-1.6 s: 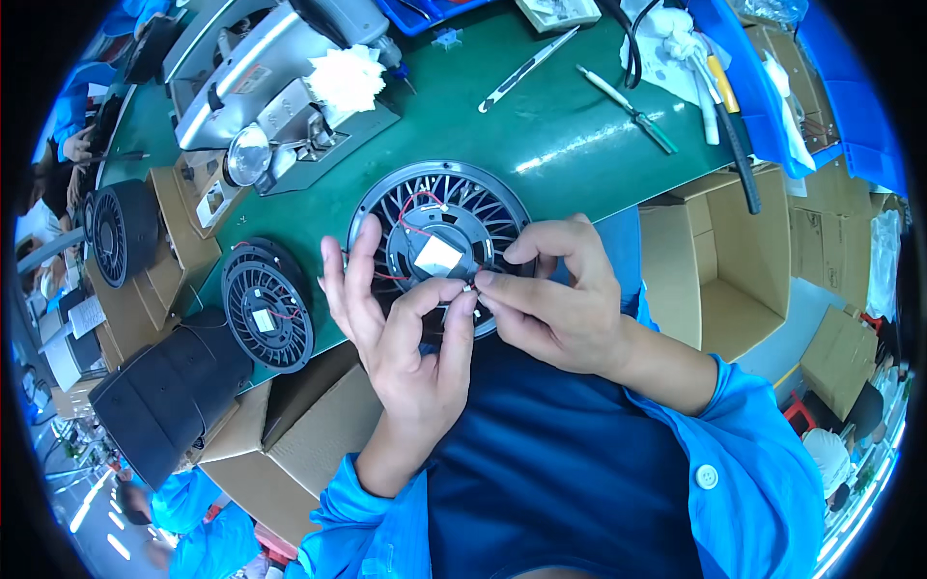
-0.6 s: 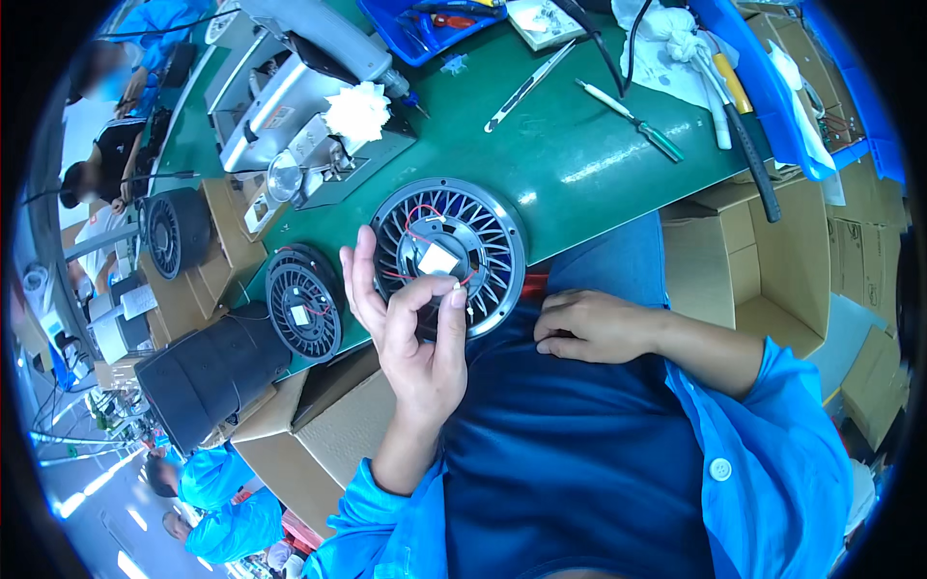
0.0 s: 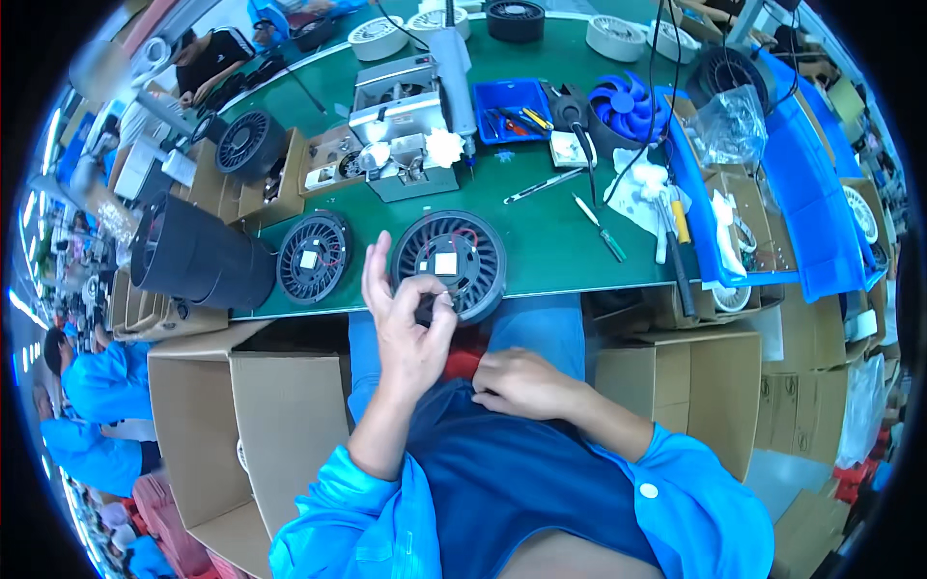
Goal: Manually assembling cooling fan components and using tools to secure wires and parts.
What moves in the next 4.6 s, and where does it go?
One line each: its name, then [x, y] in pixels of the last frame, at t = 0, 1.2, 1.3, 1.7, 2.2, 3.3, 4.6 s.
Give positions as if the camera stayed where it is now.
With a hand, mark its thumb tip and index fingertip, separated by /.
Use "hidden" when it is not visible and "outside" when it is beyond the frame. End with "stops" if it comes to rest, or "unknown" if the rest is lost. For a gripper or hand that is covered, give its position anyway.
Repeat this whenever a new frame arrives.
round black fan housing with red wires: [448, 266] [434, 261] [434, 259] [430, 254] [422, 245] [426, 260] [766, 298]
left hand: [440, 298]/[437, 292] [408, 289]/[403, 279] [408, 288]/[404, 279] [404, 289]/[400, 278] [404, 298]/[397, 290] [374, 266]/[377, 263] [534, 381]/[557, 361]
right hand: [483, 389]/[490, 380] [479, 338]/[519, 242] [480, 340]/[522, 240] [484, 334]/[516, 241] [487, 336]/[508, 247] [476, 343]/[504, 298] [739, 305]/[724, 311]

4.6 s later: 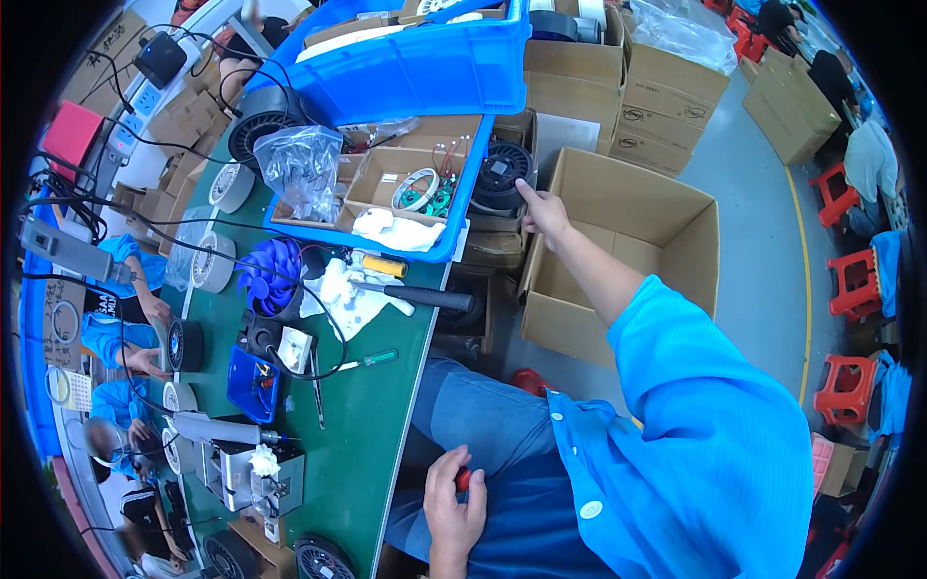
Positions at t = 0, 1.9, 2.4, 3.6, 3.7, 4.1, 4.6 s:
round black fan housing with red wires: [500, 174] [496, 196] stops
round black fan housing with red wires: hidden [456, 341] [423, 435] [350, 474] stops
curved black circuit board: hidden hidden [434, 453] [350, 490] stops
left hand: [478, 473]/[466, 451] [458, 526]/[458, 521] [476, 507]/[464, 507] [482, 505]/[485, 501] [484, 506]/[482, 501] [488, 506]/[488, 503] [485, 516]/[478, 517]
right hand: [519, 179]/[523, 195] [481, 312]/[483, 313] [475, 387]/[467, 382] [494, 488]/[495, 484] [496, 483]/[495, 479] [493, 490]/[490, 486] [491, 504]/[482, 499]

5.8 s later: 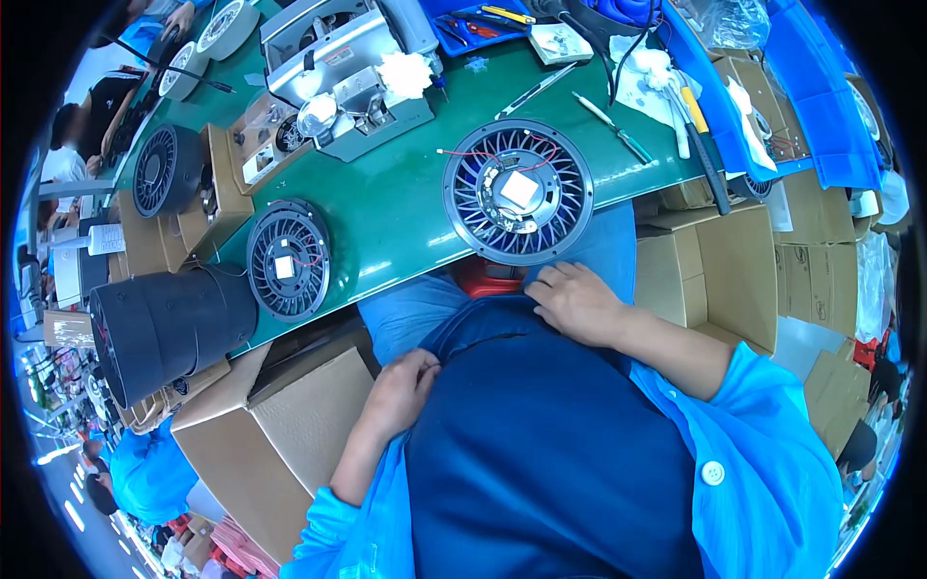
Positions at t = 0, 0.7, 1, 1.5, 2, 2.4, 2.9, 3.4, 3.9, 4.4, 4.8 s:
round black fan housing with red wires: [517, 191] [517, 191] [517, 191] [517, 191] [517, 191] [517, 191] [517, 191] [515, 197] [463, 215] stops
curved black circuit board: [494, 204] [494, 204] [494, 204] [494, 204] [494, 204] [494, 204] [494, 204] [484, 208] [436, 219] [441, 233] [434, 225]
left hand: [436, 370]/[433, 366] [416, 404]/[411, 404] [424, 394]/[418, 391] [403, 426]/[401, 426] [426, 350]/[427, 350] [435, 311]/[431, 311] [358, 358]/[382, 395] [532, 276]/[426, 184] [470, 278]/[400, 202] [446, 274]/[421, 235] [449, 270]/[427, 253]
right hand: [537, 311]/[534, 294] [574, 344]/[576, 338] [598, 339]/[603, 334] [592, 354]/[597, 348] [507, 305]/[512, 298] [494, 295]/[502, 287] [640, 273]/[641, 301] [560, 217]/[588, 156] [521, 261]/[536, 178] [502, 264]/[508, 196] [477, 256]/[468, 223]

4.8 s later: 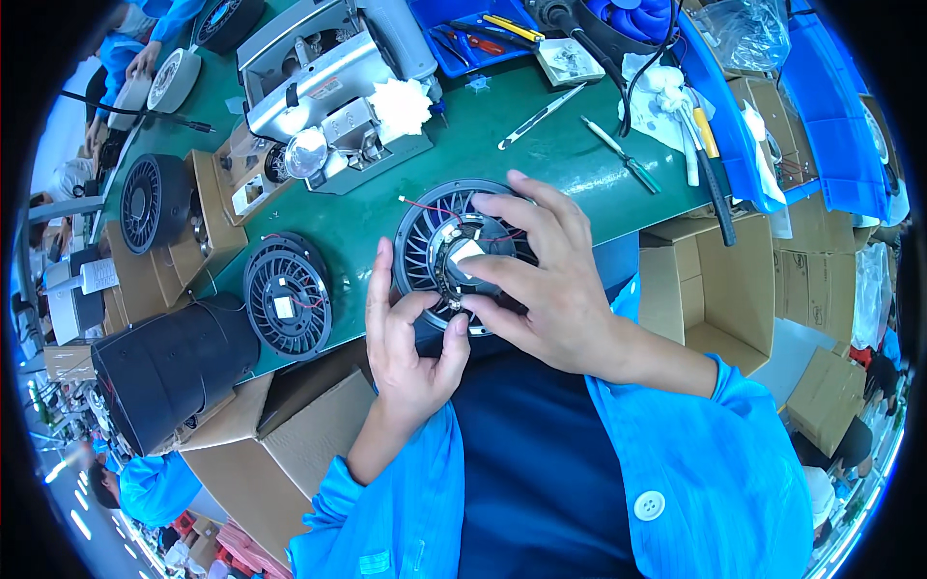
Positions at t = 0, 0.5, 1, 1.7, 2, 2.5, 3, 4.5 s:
curved black circuit board: [439, 262] [433, 260] [428, 268] [456, 266] [435, 274] [429, 266] [367, 263] [382, 321]
left hand: [455, 311]/[433, 295] [436, 305]/[426, 280] [423, 305]/[412, 285] [445, 296]/[427, 266] [442, 289]/[435, 261] [431, 282]/[428, 256] [395, 279]/[399, 247] [386, 331]/[395, 299]
right hand: [485, 299]/[476, 269] [492, 268]/[487, 240] [493, 272]/[487, 238] [485, 272]/[476, 244] [474, 285]/[462, 249] [475, 294]/[464, 256] [476, 292]/[464, 256] [471, 310]/[452, 293]

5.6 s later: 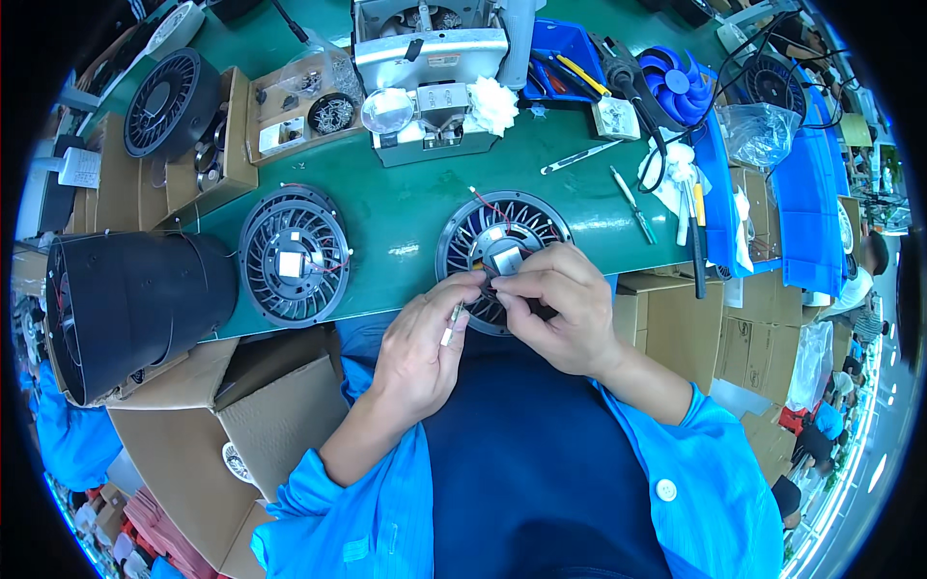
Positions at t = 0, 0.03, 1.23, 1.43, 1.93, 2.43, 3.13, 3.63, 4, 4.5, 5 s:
curved black circuit board: [455, 317] [455, 317] [452, 310] [483, 331] [495, 330] [503, 352] [446, 325] [452, 359] [493, 387] [532, 300] [554, 319]
tiny white plastic switch part: hidden hidden [500, 314] [501, 319] [507, 335] [509, 331] [512, 326] [520, 341] [540, 307] [579, 342] [567, 326]
left hand: [458, 311]/[472, 288] [459, 312]/[472, 288] [454, 321]/[477, 301] [478, 327]/[495, 306] [481, 331]/[492, 317] [483, 346]/[485, 322] [461, 357]/[458, 290] [481, 366]/[466, 308] [491, 379]/[482, 316] [510, 357]/[491, 283] [529, 363]/[535, 320]
right hand: [509, 297]/[504, 285] [510, 296]/[504, 285] [517, 322]/[515, 299] [516, 326]/[515, 309] [509, 342]/[517, 320] [513, 348]/[508, 333] [519, 342]/[516, 324] [529, 354]/[529, 327] [552, 329]/[550, 302] [565, 335]/[600, 326] [557, 340]/[578, 310]

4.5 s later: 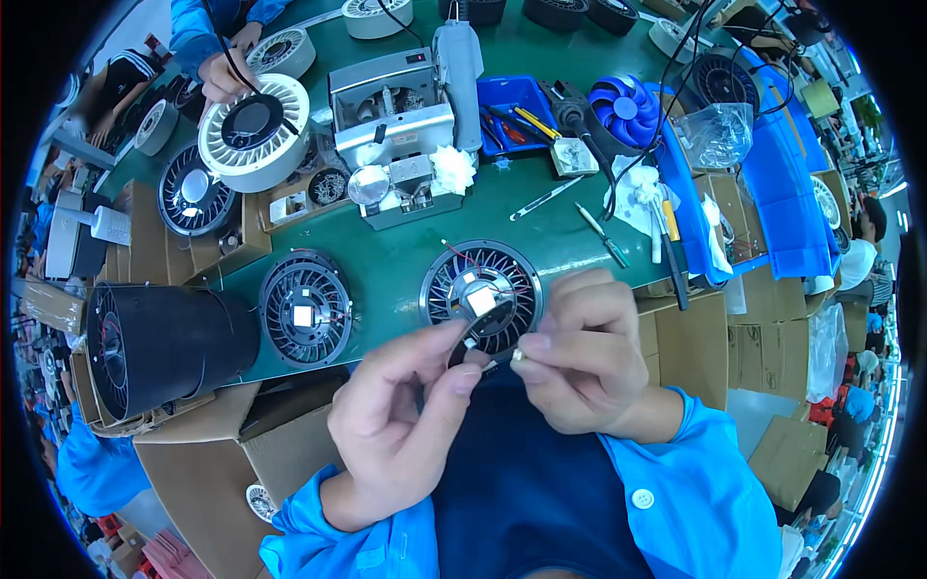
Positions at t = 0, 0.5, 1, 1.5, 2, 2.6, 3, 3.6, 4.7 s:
curved black circuit board: [477, 326] [494, 338] [499, 334] [505, 328] [510, 318] [519, 326] [514, 325] [508, 325] [492, 318]
tiny white plastic switch part: [517, 355] [507, 343] [508, 342] [514, 341] [515, 339] [516, 346] [511, 346] [507, 347] [492, 340]
left hand: [464, 371]/[443, 315] [485, 378]/[470, 337] [491, 370]/[477, 334] [496, 365]/[483, 327] [493, 362]/[482, 325] [490, 361]/[491, 336] [481, 358]/[481, 332] [473, 355]/[478, 336] [462, 351]/[467, 330]
right hand: [511, 352]/[527, 338] [504, 357]/[511, 329] [505, 359]/[512, 331] [508, 356]/[519, 329] [509, 353]/[520, 326] [517, 356]/[525, 333] [514, 357]/[522, 336] [505, 360]/[509, 333] [500, 347]/[497, 325]

